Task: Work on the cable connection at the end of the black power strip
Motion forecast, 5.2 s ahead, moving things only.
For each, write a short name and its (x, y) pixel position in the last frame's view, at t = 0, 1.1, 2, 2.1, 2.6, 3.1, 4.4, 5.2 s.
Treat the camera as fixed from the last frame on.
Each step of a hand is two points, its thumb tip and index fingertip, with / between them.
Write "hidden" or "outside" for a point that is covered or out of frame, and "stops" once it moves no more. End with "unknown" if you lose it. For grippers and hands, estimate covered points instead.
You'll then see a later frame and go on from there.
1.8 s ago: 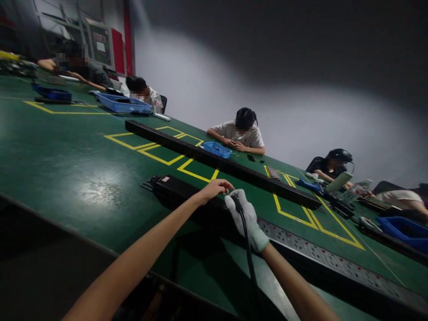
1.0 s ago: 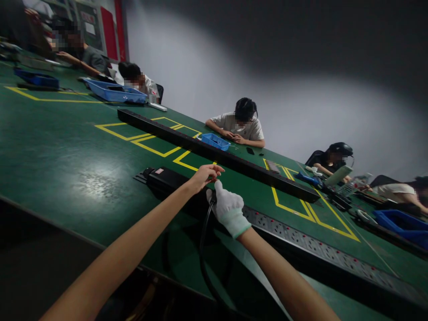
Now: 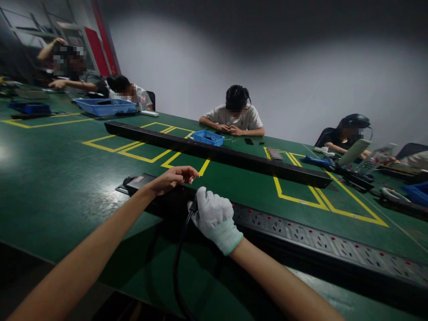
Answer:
left hand: (182, 184)/(197, 177) (187, 180)/(190, 176) (183, 183)/(191, 176) (184, 182)/(191, 176) (190, 183)/(195, 176) (192, 183)/(195, 177) (190, 185)/(195, 181) (183, 184)/(183, 182)

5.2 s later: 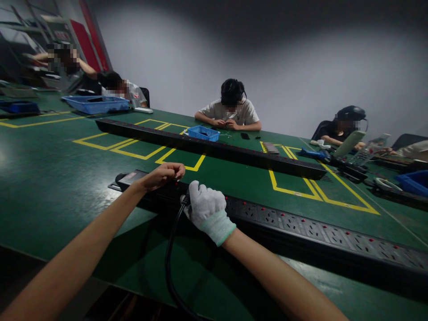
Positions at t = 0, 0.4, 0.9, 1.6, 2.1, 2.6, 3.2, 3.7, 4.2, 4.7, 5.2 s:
left hand: (175, 178)/(176, 176) (177, 178)/(175, 176) (177, 178)/(174, 176) (176, 178)/(173, 177) (176, 177)/(173, 177) (175, 177)/(172, 177) (183, 170)/(173, 177) (176, 176)/(172, 176) (181, 174)/(177, 176) (176, 176)/(173, 176) (177, 176)/(172, 176)

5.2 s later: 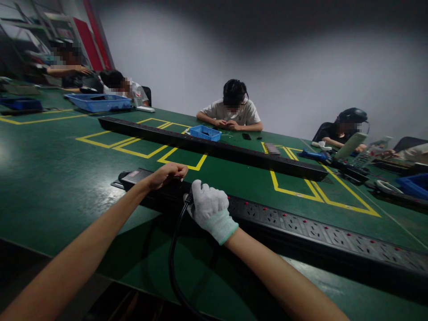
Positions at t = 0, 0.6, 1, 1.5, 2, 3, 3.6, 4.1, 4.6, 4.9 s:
left hand: (180, 175)/(176, 175) (179, 179)/(179, 175) (179, 179)/(180, 176) (189, 171)/(178, 177) (183, 177)/(177, 177) (181, 179)/(181, 178) (183, 179)/(181, 178) stops

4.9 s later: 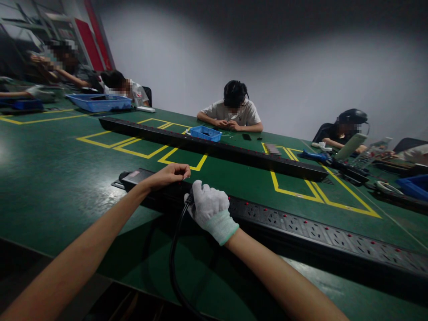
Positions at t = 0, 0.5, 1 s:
black power cable with plug: (174, 245) (175, 243) (185, 237)
left hand: (185, 179)/(184, 178) (190, 177)/(186, 179) (191, 173)/(196, 171)
right hand: (188, 196)/(197, 185) (188, 194)/(195, 184) (189, 187)/(196, 183)

